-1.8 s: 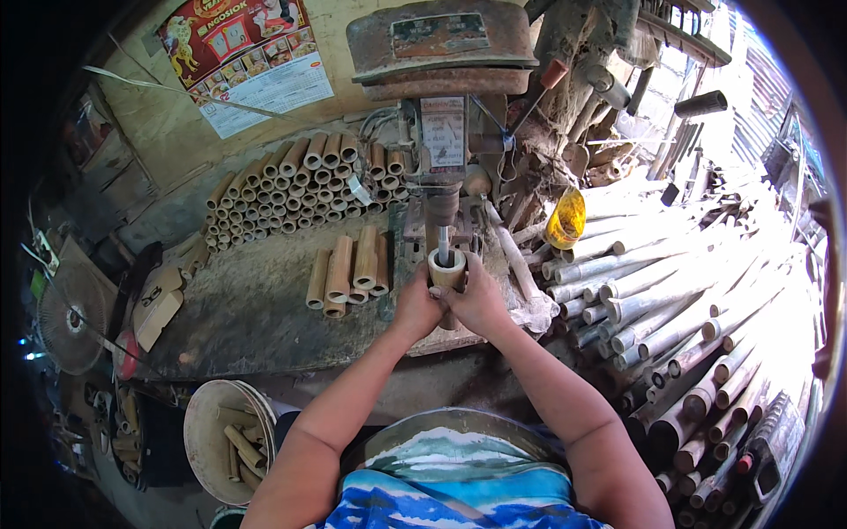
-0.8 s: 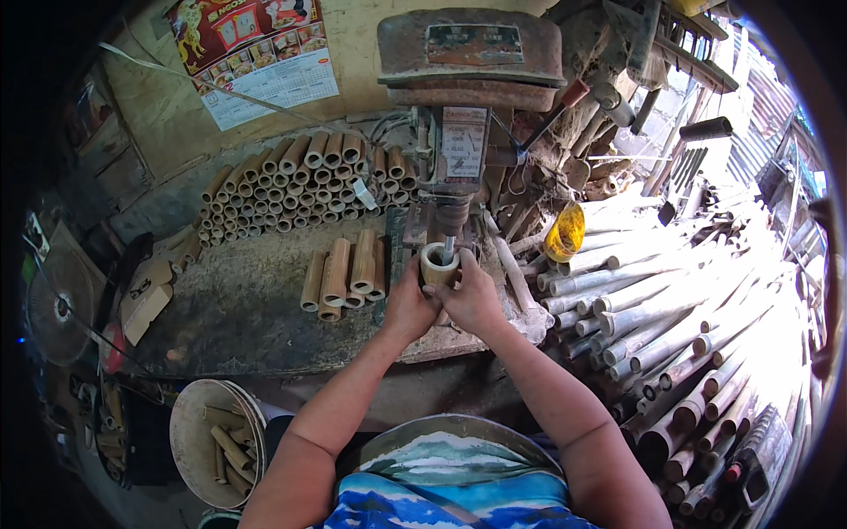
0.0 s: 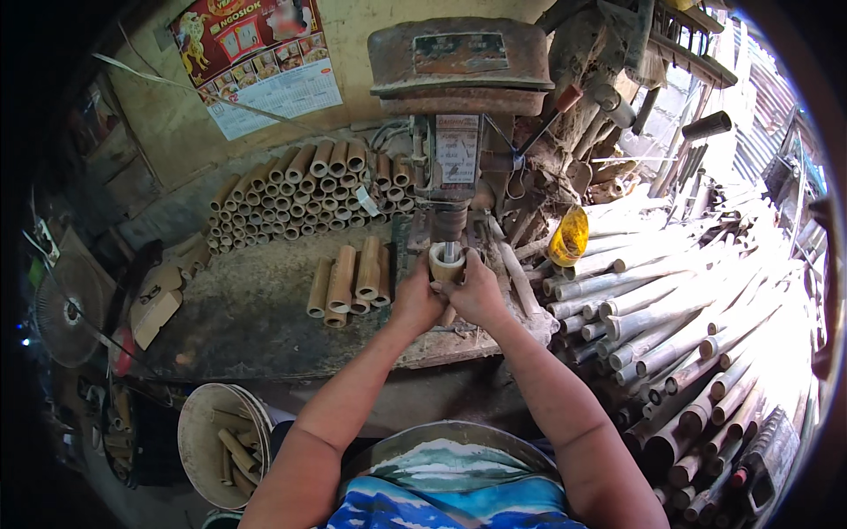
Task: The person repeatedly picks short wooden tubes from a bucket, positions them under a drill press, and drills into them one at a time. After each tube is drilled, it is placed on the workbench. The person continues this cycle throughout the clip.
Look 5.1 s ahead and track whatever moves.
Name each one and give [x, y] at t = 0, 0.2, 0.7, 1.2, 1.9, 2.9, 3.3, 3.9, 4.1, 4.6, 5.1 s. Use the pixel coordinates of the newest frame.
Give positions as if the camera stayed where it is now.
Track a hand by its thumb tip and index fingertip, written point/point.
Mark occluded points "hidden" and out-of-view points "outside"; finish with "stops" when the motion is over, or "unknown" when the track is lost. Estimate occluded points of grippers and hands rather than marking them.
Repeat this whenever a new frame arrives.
left hand: [445, 286]/[431, 246] [449, 284]/[436, 243] [458, 287]/[445, 247] [456, 289]/[448, 253] [446, 295]/[437, 254] [445, 281]/[437, 247] [450, 293]/[445, 253] [440, 289]/[432, 248] [441, 284]/[432, 242] [441, 287]/[429, 244] [447, 286]/[441, 241]

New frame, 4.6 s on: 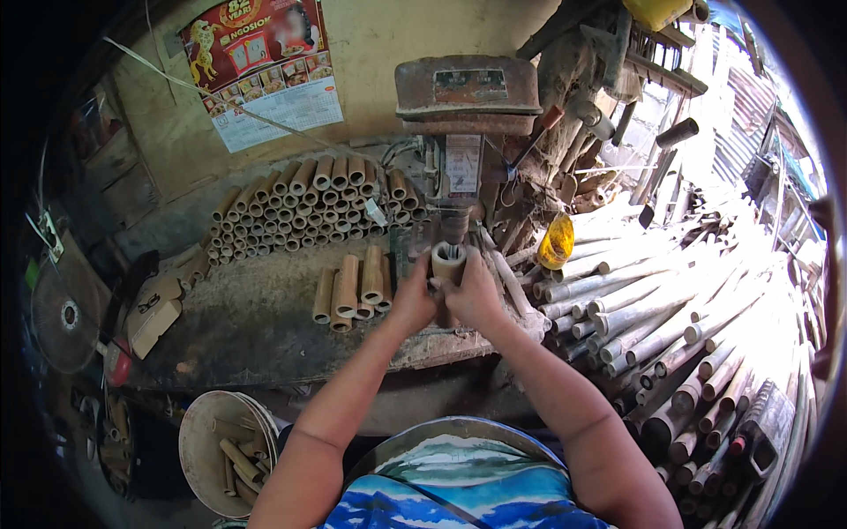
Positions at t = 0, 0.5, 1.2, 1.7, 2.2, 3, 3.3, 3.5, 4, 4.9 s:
left hand: [444, 288]/[432, 249] [450, 287]/[444, 246] [468, 286]/[457, 246] [477, 283]/[469, 255] [481, 280]/[476, 253] [461, 280]/[460, 252] [475, 272]/[447, 250] [467, 271]/[447, 247] [471, 274]/[456, 251] [473, 271]/[448, 249]
right hand: [442, 280]/[459, 256] [443, 282]/[466, 256] [452, 281]/[476, 253] [453, 277]/[477, 255] [450, 315]/[464, 282] [450, 319]/[445, 285] [430, 295]/[446, 265] [429, 301]/[437, 266] [428, 308]/[439, 274] [433, 306]/[430, 284]

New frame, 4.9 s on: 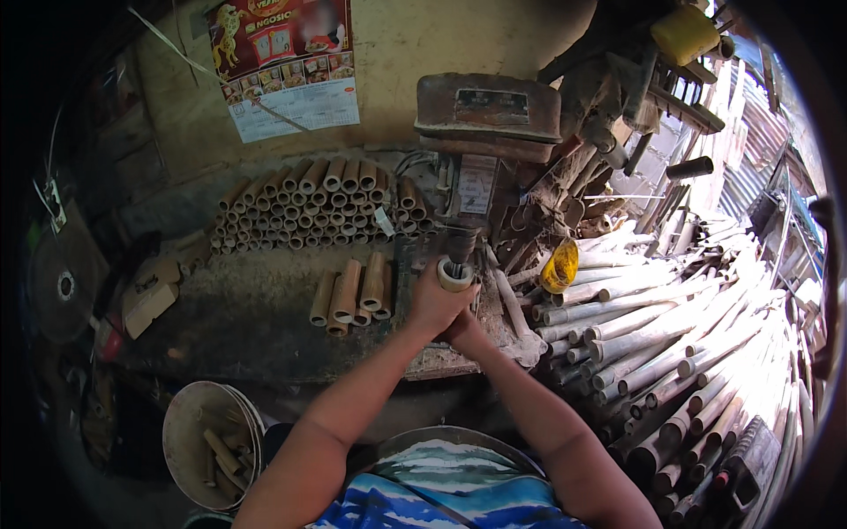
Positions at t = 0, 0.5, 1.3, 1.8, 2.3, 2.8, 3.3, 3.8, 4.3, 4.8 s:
short bamboo tube: [453, 291] [443, 301] [449, 294] [441, 283] [458, 279] [445, 287] [451, 274] [450, 289] [449, 275] [451, 296]
left hand: [476, 290]/[454, 265] [468, 298]/[460, 276] [468, 295]/[450, 270] [462, 277]/[440, 252] [479, 273]/[466, 255] [469, 286]/[455, 262] [473, 273]/[463, 254] [472, 291]/[460, 270] [474, 274]/[463, 257] [474, 299]/[463, 277]
right hand: [433, 320]/[431, 297] [430, 344]/[437, 305] [423, 320]/[444, 286] [424, 306]/[444, 272] [442, 299]/[460, 273] [429, 311]/[453, 282] [436, 297]/[455, 277] [433, 312]/[452, 290] [434, 300]/[455, 276] [436, 318]/[455, 296]

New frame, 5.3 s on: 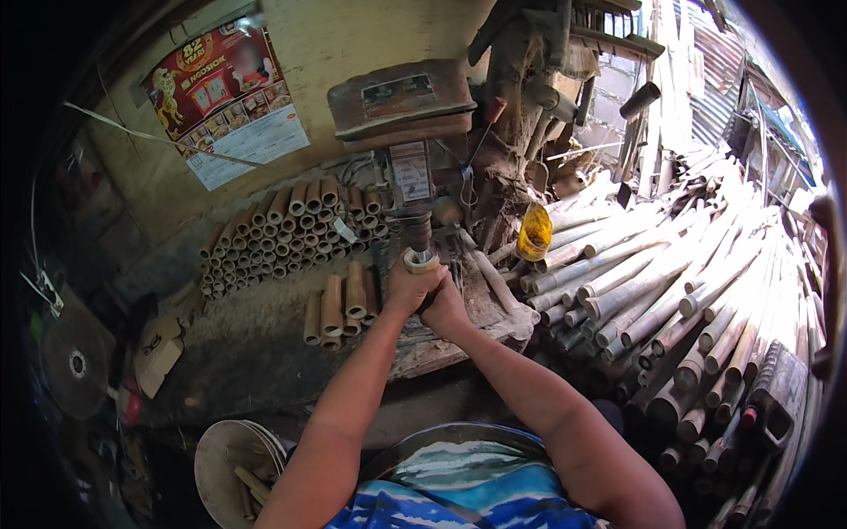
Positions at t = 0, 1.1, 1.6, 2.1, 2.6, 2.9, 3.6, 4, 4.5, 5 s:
short bamboo tube: [421, 275] [449, 341] [459, 344] [478, 320] [482, 319] [485, 321] [446, 334] [432, 296] [429, 286] [423, 282]
left hand: [443, 269]/[430, 252] [471, 361]/[445, 321] [473, 375]/[447, 324] [463, 369]/[438, 323] [468, 374]/[445, 325] [488, 382]/[464, 326] [465, 353]/[447, 326] [451, 315]/[429, 288] [450, 307]/[424, 276] [446, 306]/[420, 277]
right hand: [415, 298]/[427, 274] [449, 370]/[438, 335] [471, 347]/[467, 322] [514, 313]/[514, 279] [515, 295]/[518, 279] [488, 342]/[490, 320] [433, 351]/[446, 316] [416, 310]/[429, 276] [414, 304]/[427, 262] [409, 301]/[422, 262]

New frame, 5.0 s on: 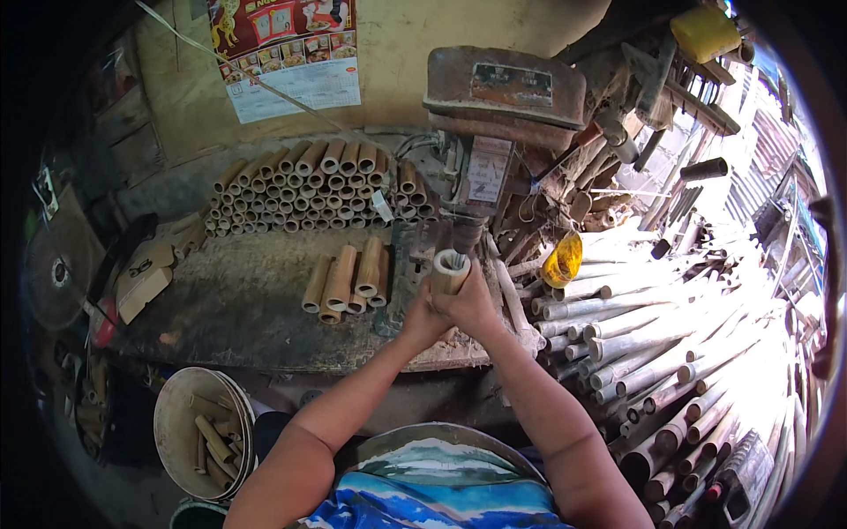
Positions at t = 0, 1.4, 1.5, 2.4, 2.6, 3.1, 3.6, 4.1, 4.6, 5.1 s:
left hand: [464, 311]/[445, 274] [458, 300]/[434, 266] [457, 300]/[434, 265] [462, 293]/[443, 257] [464, 293]/[441, 258] [466, 289]/[446, 260] [469, 292]/[447, 259] [470, 297]/[448, 264] [472, 299]/[450, 266] [473, 303]/[452, 271]
right hand: [431, 298]/[453, 260] [427, 287]/[449, 246] [427, 288]/[449, 248] [430, 284]/[451, 247] [432, 283]/[453, 244] [436, 286]/[457, 241] [439, 286]/[460, 242] [440, 292]/[459, 249] [441, 296]/[461, 256] [445, 297]/[463, 257]

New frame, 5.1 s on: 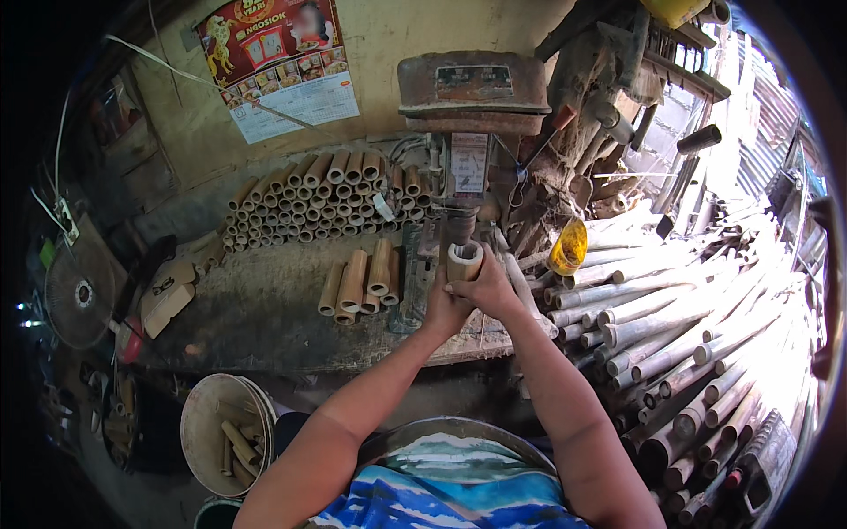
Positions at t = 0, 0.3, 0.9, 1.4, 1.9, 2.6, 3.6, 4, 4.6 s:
short bamboo tube: [463, 271] [462, 273] [459, 282] [456, 267] [454, 275] [453, 273] [465, 280] [450, 287] [445, 287]
left hand: [479, 296]/[457, 266] [479, 295]/[456, 265] [478, 297]/[455, 268] [475, 294]/[455, 270] [474, 299]/[455, 276] [468, 301]/[444, 269] [463, 291]/[454, 253] [447, 298]/[435, 261] [446, 300]/[435, 261]
right hand: [449, 291]/[465, 251] [448, 292]/[465, 249] [444, 292]/[460, 254] [443, 290]/[458, 249] [438, 297]/[457, 256] [440, 292]/[457, 253] [451, 288]/[467, 256] [439, 295]/[458, 266] [445, 295]/[461, 270]

